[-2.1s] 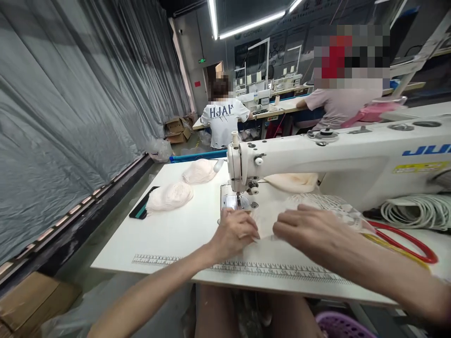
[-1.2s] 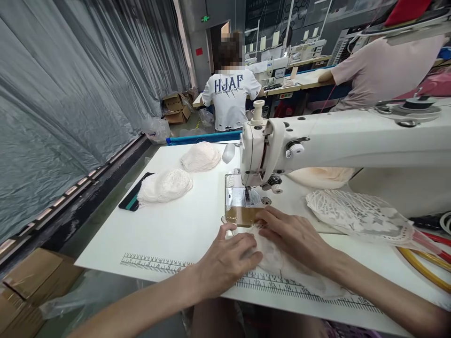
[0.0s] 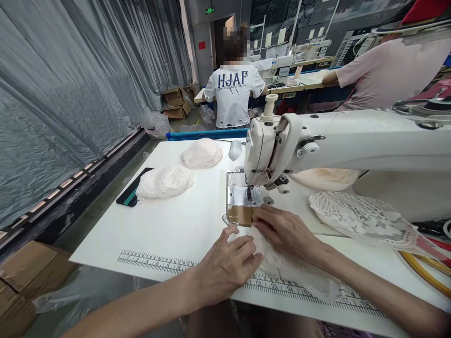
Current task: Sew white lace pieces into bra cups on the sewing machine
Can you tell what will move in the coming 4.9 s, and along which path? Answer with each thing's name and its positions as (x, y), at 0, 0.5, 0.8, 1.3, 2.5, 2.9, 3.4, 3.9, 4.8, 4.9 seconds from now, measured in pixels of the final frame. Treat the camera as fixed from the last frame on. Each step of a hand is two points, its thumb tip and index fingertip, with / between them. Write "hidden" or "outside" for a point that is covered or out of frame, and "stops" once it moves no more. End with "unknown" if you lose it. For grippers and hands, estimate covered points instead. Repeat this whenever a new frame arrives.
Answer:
white lace bra cup piece: (280, 265) (261, 244) (260, 213) (272, 205) (272, 201) (273, 202) (270, 197) (269, 199) (269, 195) (269, 194)
left hand: (248, 256)/(262, 257) (245, 252)/(263, 252) (252, 226)/(258, 218) (250, 207)/(254, 202) (244, 207)/(252, 206) (244, 208)/(253, 207) (244, 205)/(253, 204) (241, 203)/(251, 202) (231, 200)/(248, 195) (230, 200)/(247, 194)
right hand: (259, 219)/(259, 225) (268, 241)/(262, 235) (260, 212)/(255, 199) (259, 197)/(254, 194) (260, 238)/(259, 229) (264, 232)/(261, 224) (266, 221)/(258, 214) (265, 230)/(265, 224) (263, 221)/(260, 214) (263, 220)/(260, 213)

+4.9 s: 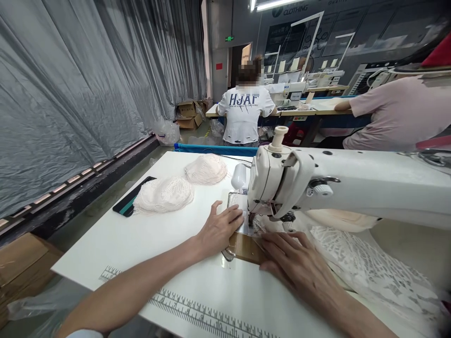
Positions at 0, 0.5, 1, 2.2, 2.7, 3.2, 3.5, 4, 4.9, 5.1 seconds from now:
white lace bra cup piece: (271, 225) (263, 231) outside outside outside outside outside outside outside outside
left hand: (229, 225)/(248, 220) (243, 240)/(251, 220) outside outside outside outside outside outside outside outside
right hand: (263, 257)/(260, 246) (270, 248)/(267, 256) (338, 289)/(328, 283) outside outside outside outside outside outside outside

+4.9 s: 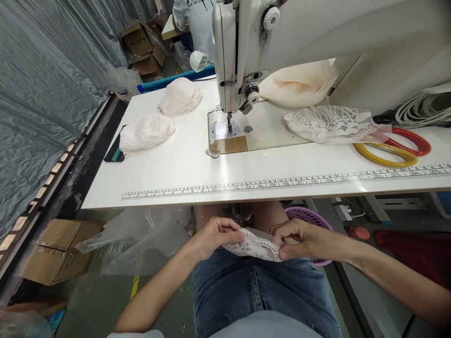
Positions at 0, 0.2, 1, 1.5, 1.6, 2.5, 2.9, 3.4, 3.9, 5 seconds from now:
white lace bra cup piece: (254, 245) (258, 251) (251, 240) (208, 205) (202, 177) (219, 145) (226, 150) (227, 147) (220, 134) (217, 123)
left hand: (247, 236)/(243, 235) (256, 243)/(251, 242) (250, 233)/(248, 235) (222, 174)/(222, 178) (221, 152)/(219, 154) (213, 119)/(217, 129) (235, 147)/(233, 142) (236, 147)/(234, 136) (232, 145)/(229, 130) (227, 132)/(230, 137)
right hand: (278, 258)/(280, 260) (278, 266)/(278, 262) (253, 232)/(266, 240) (223, 184)/(246, 193) (226, 163)/(248, 173) (247, 139)/(232, 144) (250, 143)/(232, 146) (248, 146)/(238, 150) (242, 142)/(230, 140) (242, 142)/(233, 144)

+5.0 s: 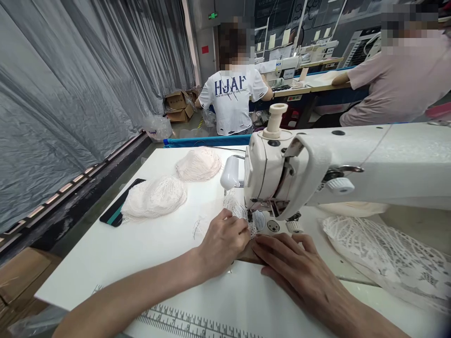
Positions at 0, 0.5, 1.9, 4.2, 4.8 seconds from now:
white lace bra cup piece: (388, 256) (388, 256) (306, 228) (302, 229) (301, 230)
left hand: (246, 230)/(248, 235) (249, 233)/(254, 232) (252, 236)/(251, 236) (251, 237)/(255, 233) (256, 241)/(255, 234)
right hand: (267, 259)/(253, 251) (269, 259)/(256, 254) (271, 232)/(261, 229) (271, 236)/(257, 229) (268, 238)/(258, 231)

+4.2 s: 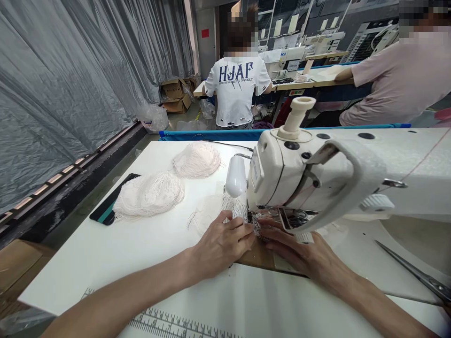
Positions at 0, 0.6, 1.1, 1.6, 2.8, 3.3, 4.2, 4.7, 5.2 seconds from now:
white lace bra cup piece: (230, 207) (230, 206) (230, 207) (229, 207) (233, 203) (221, 248) hidden outside outside
white lace bra cup piece: (303, 232) (302, 233) (299, 234) (295, 231) (315, 231) (333, 241) (349, 286) (349, 286) (315, 270)
left hand: (252, 240)/(256, 235) (256, 244)/(254, 236) (255, 248)/(254, 236) (256, 248)/(255, 236) (244, 231)/(242, 232) (227, 223)/(225, 224) unknown
right hand: (272, 240)/(257, 231) (269, 241)/(257, 233) (270, 244)/(260, 235) (268, 255)/(252, 244) (266, 252)/(253, 237) (272, 254)/(269, 235) unknown

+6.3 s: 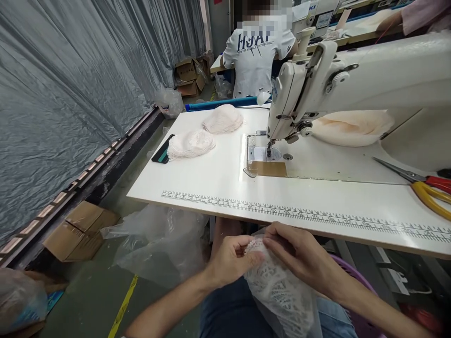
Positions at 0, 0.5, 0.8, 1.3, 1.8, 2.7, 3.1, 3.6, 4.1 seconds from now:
white lace bra cup piece: (278, 282) (233, 260) (245, 272) (253, 278) (253, 282) (260, 286) (261, 284) (262, 286) (260, 281)
left hand: (267, 253)/(271, 251) (229, 254)/(233, 252) (238, 268)/(239, 269) (250, 286)/(249, 278) (249, 298)/(249, 285) (260, 295)/(250, 289) (260, 295)/(251, 288) (258, 297)/(250, 292) (256, 294)/(251, 290)
right hand: (267, 238)/(271, 248) (255, 259)/(249, 249) (260, 299)/(240, 255) (256, 281)/(271, 287) (263, 289)/(262, 286) (271, 300)/(271, 298) (271, 294)/(270, 297) (272, 290)/(273, 300) (264, 287)/(270, 293)

